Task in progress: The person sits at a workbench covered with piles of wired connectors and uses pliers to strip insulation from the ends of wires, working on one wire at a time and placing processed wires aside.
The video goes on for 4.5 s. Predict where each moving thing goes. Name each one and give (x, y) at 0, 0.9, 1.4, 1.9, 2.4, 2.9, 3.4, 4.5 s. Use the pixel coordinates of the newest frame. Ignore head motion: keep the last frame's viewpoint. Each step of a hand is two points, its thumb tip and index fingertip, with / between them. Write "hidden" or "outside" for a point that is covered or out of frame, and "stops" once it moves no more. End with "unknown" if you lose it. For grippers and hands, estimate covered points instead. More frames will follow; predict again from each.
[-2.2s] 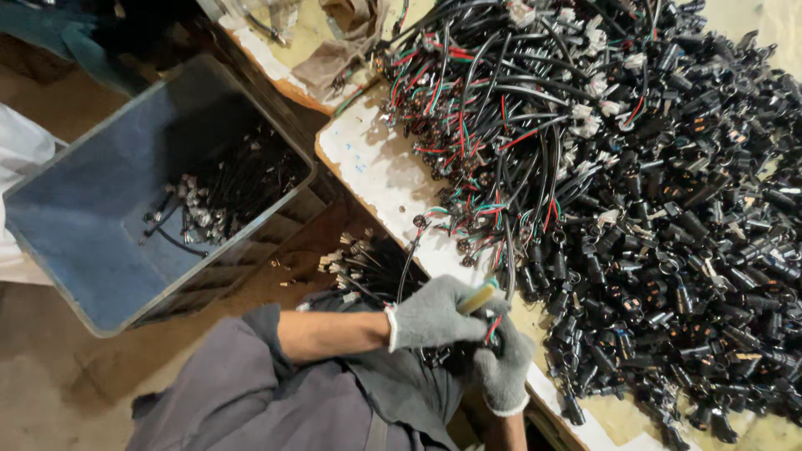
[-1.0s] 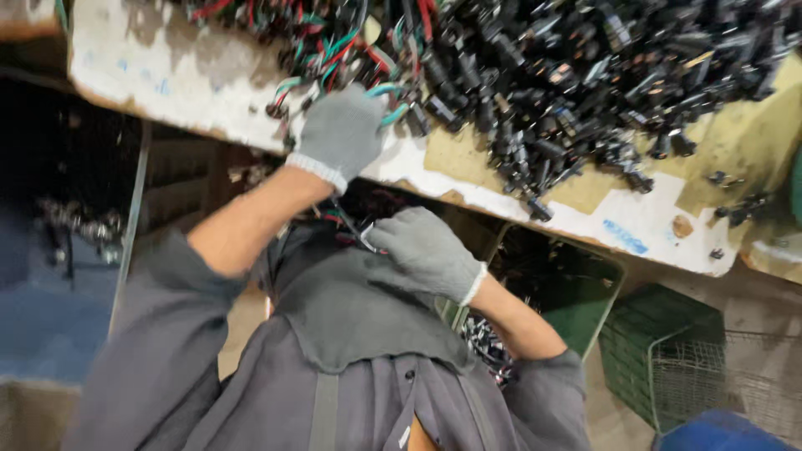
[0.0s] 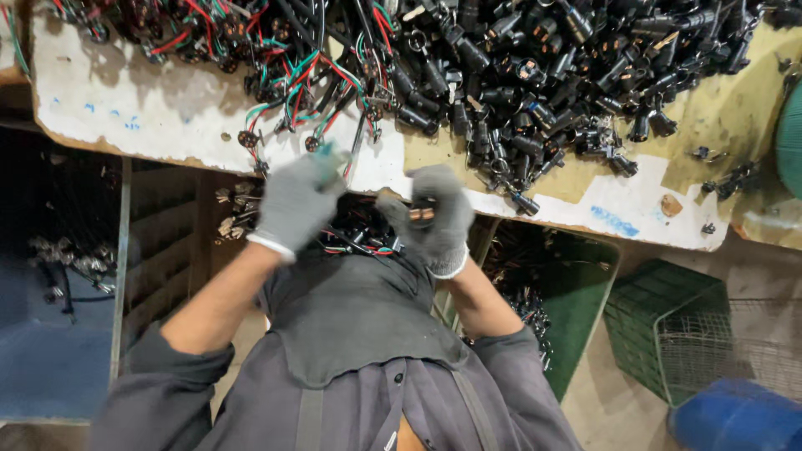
teal-handled pliers: (326, 158) (331, 276) (224, 128) (332, 165) (335, 157) (357, 150) (369, 185) (359, 70)
black cable with red and green wires: (357, 142) (354, 184) (335, 207) hidden hidden hidden hidden hidden
black cable with red and green wires: hidden hidden hidden hidden (353, 125) (360, 117) (413, 201) hidden
black key switch barrel: hidden hidden hidden hidden hidden (431, 196) (414, 213) hidden
left hand: (348, 175)/(351, 146) (411, 340)/(410, 341) (283, 125)/(263, 117) (347, 164)/(325, 136) (344, 169)/(345, 153) (345, 159)/(350, 129) (399, 219)/(401, 196) (384, 83)/(357, 86)
right hand: (383, 200)/(416, 189) (364, 288)/(361, 252) (367, 267)/(368, 266) (347, 265)/(332, 254) (394, 129)/(399, 110) (401, 186)/(423, 177) (388, 234)/(396, 179) (398, 124)/(408, 104)

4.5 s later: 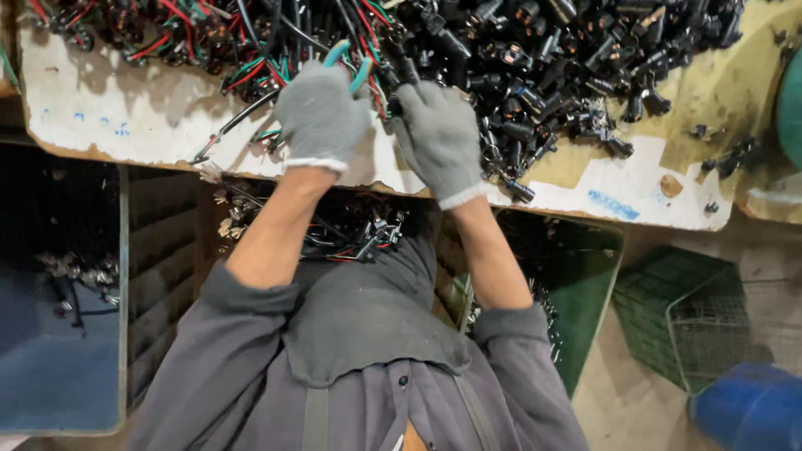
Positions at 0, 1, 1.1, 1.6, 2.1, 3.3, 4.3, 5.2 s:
teal-handled pliers: (347, 66) (337, 104) (337, 134) (355, 133) (306, 103) (280, 115) (330, 101) (323, 137)
black cable with red and green wires: hidden (292, 43) (297, 78) (307, 74) (277, 53) (330, 71) (303, 239) hidden
black key switch barrel: (407, 73) (428, 204) (427, 199) (421, 177) (401, 172) hidden (351, 222) hidden
left hand: (373, 78)/(346, 83) (352, 131)/(341, 138) (353, 145)/(335, 149) (340, 147)/(336, 143) (342, 147)/(337, 118) (303, 111)/(320, 121) (338, 116)/(328, 106) (315, 151)/(328, 132)
right hand: (389, 118)/(398, 98) (417, 175)/(429, 165) (410, 171)/(424, 161) (392, 176)/(408, 166) (366, 174)/(378, 150) (350, 189)/(345, 165) (369, 251)/(351, 235) (467, 149)/(459, 120)

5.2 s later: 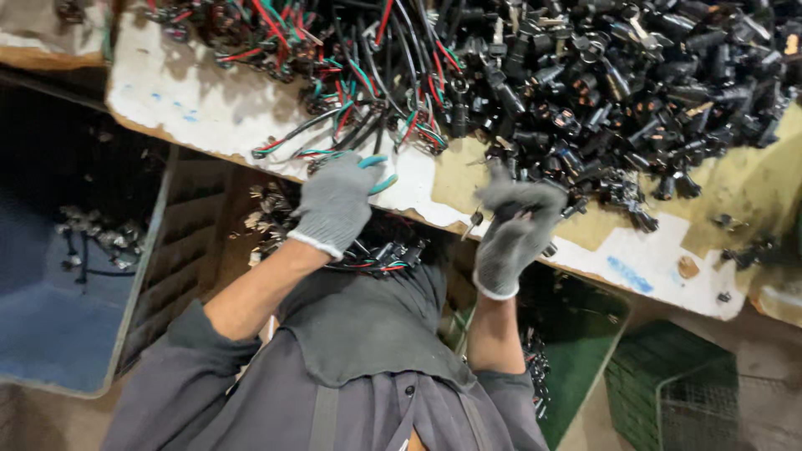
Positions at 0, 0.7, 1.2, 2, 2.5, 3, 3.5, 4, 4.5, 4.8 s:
teal-handled pliers: (376, 174) (388, 214) (389, 224) (312, 227) (323, 164) (383, 174) (387, 173) (371, 186) (390, 227) (387, 306)
black cable with red and green wires: (380, 132) (425, 172) (430, 178) (399, 189) (336, 269) hidden hidden hidden hidden hidden
black cable with red and green wires: hidden hidden hidden hidden hidden (415, 141) (417, 145) (427, 162) (436, 171) (381, 192)
black key switch barrel: (511, 213) (429, 257) (426, 259) hidden hidden hidden hidden hidden hidden hidden
black key switch barrel: hidden hidden hidden hidden hidden hidden (464, 125) (455, 234) (435, 256) hidden
left hand: (366, 185)/(382, 171) (420, 242)/(428, 212) (415, 247)/(428, 222) (403, 261)/(409, 258) (337, 173)/(330, 164) (381, 182)/(380, 172) (392, 185)/(402, 162) (411, 230)/(427, 193) (404, 244)/(415, 221) (445, 343)/(461, 330)
right hand: (519, 227)/(513, 195) (398, 291)/(407, 223) (392, 276)/(414, 247) (381, 281)/(396, 259) (379, 286)/(361, 272) (439, 126)/(467, 112) (453, 127)/(476, 126) (441, 215)/(448, 214) (401, 276)/(414, 234) (390, 275)/(395, 259)

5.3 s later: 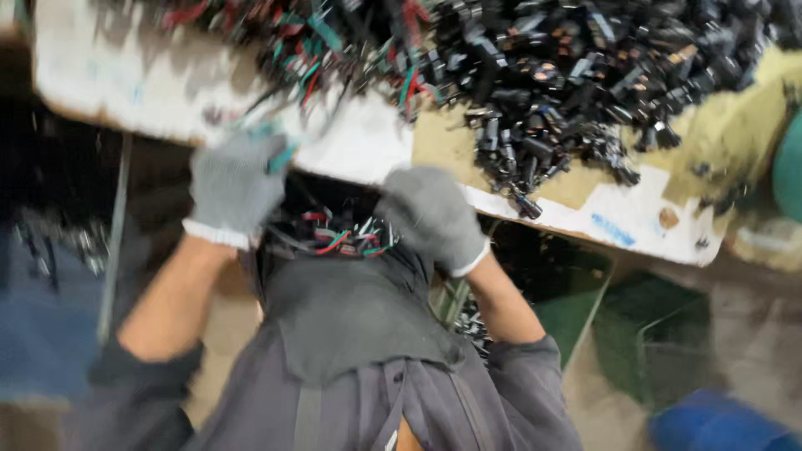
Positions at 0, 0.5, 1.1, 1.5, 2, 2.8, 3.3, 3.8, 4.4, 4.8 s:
teal-handled pliers: (272, 145) (331, 130) (339, 136) (359, 175) (381, 313) (323, 128) (332, 147) (340, 140) (361, 159) (368, 162)
black cable with red and green wires: hidden (374, 100) (373, 101) (407, 115) (355, 177) (305, 239) hidden hidden hidden hidden
black cable with red and green wires: hidden hidden hidden hidden hidden (343, 101) (352, 102) (357, 103) (339, 123) (356, 122)
black key switch barrel: hidden hidden (428, 177) (401, 214) hidden hidden hidden hidden hidden hidden
black key switch barrel: hidden hidden hidden hidden hidden hidden hidden (489, 54) (404, 197) (411, 195)
left hand: (300, 145)/(292, 131) (352, 136)/(347, 125) (342, 157)/(360, 128) (395, 198)/(404, 168) (410, 327)/(430, 304) (339, 145)/(333, 138) (319, 162)/(335, 151) (324, 154)/(346, 138) (391, 193)/(400, 161) (389, 190)/(398, 162)
right hand: (378, 209)/(381, 182) (409, 79)/(423, 62) (401, 166)/(419, 163) (374, 247)/(375, 178) (364, 256)/(362, 237) (409, 89)/(402, 79) (440, 97)/(420, 76) (490, 56)/(488, 41) (367, 204)/(378, 153) (396, 189)/(411, 171)

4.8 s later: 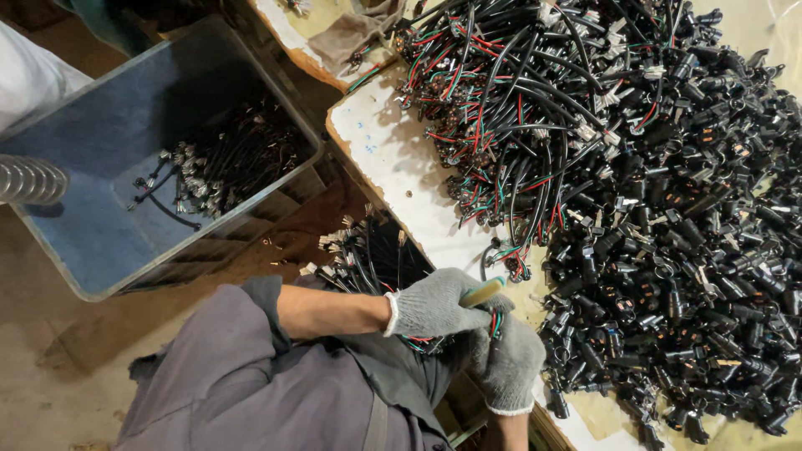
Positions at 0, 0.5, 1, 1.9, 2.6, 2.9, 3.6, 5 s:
teal-handled pliers: (482, 293) (494, 297) (503, 261) (468, 245) (467, 248) (478, 246) (443, 225) (418, 445)
black cable with red and green wires: (485, 263) (494, 262) (501, 321) hidden hidden hidden hidden hidden
black cable with red and green wires: hidden hidden hidden hidden (506, 226) (518, 239) (517, 315) (463, 303)
black key switch barrel: hidden hidden hidden hidden (589, 346) (533, 347) (472, 337) hidden
left hand: (488, 321)/(501, 308) (491, 328)/(507, 314) (506, 286)/(497, 299) (485, 271)/(476, 251) (464, 271)/(469, 252) (489, 271)/(500, 251) (482, 294)/(491, 276) (436, 450)/(470, 428)
right hand: (476, 325)/(493, 320) (465, 346)/(491, 321) (472, 330)/(487, 321) (502, 338)/(526, 333) (565, 330)/(592, 330) (534, 332)/(523, 328) (438, 335)/(459, 338) (424, 356)/(437, 345)

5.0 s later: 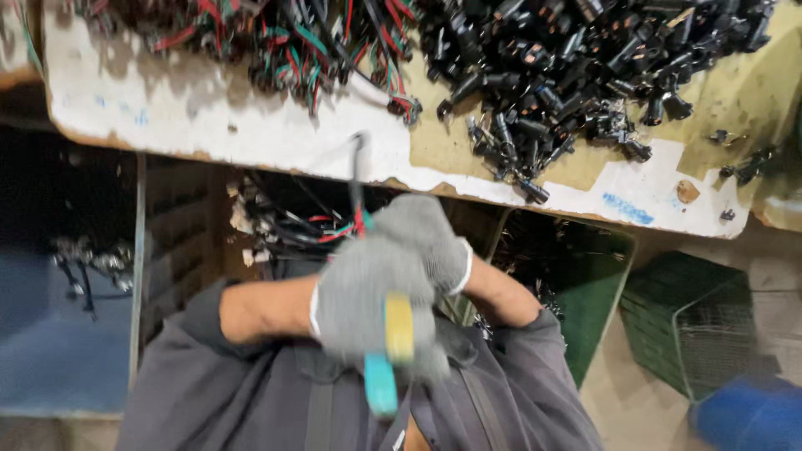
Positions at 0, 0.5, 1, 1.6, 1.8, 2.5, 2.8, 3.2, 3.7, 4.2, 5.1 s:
teal-handled pliers: (390, 351) (353, 7) (350, 124) (336, 142) (349, 163) (411, 277) (418, 98) (363, 150) (359, 118) (357, 95) (379, 160)
black cable with red and green wires: hidden hidden (377, 44) (382, 80) (398, 110) (278, 212) hidden hidden hidden hidden hidden
black cable with red and green wires: hidden hidden hidden hidden hidden hidden hidden (322, 54) (319, 42) (325, 37) (378, 116)
black key switch barrel: hidden hidden (487, 90) (406, 194) (396, 204) hidden hidden hidden hidden hidden hidden
black key switch barrel: hidden hidden hidden (540, 189) (540, 189) (540, 189) (540, 189) (532, 173) (526, 184) (436, 187) (414, 200)
left hand: (412, 338)/(426, 301) outside/(346, 7) (371, 136)/(366, 121) (372, 175)/(374, 150) (392, 191)/(397, 162) (428, 273)/(434, 264) (405, 101)/(399, 99) (352, 145)/(350, 143) (377, 141)/(352, 133) (385, 116)/(362, 101) (409, 196)/(389, 188)
right hand: (369, 255)/(376, 234) (382, 162)/(410, 139) (459, 78)/(483, 54) (383, 224)/(405, 176) (374, 234)/(382, 173) (361, 275)/(353, 254) (410, 221)/(424, 195) (515, 165)/(547, 149) (510, 183)/(536, 174) (421, 176)/(434, 172) (384, 227)/(398, 189)

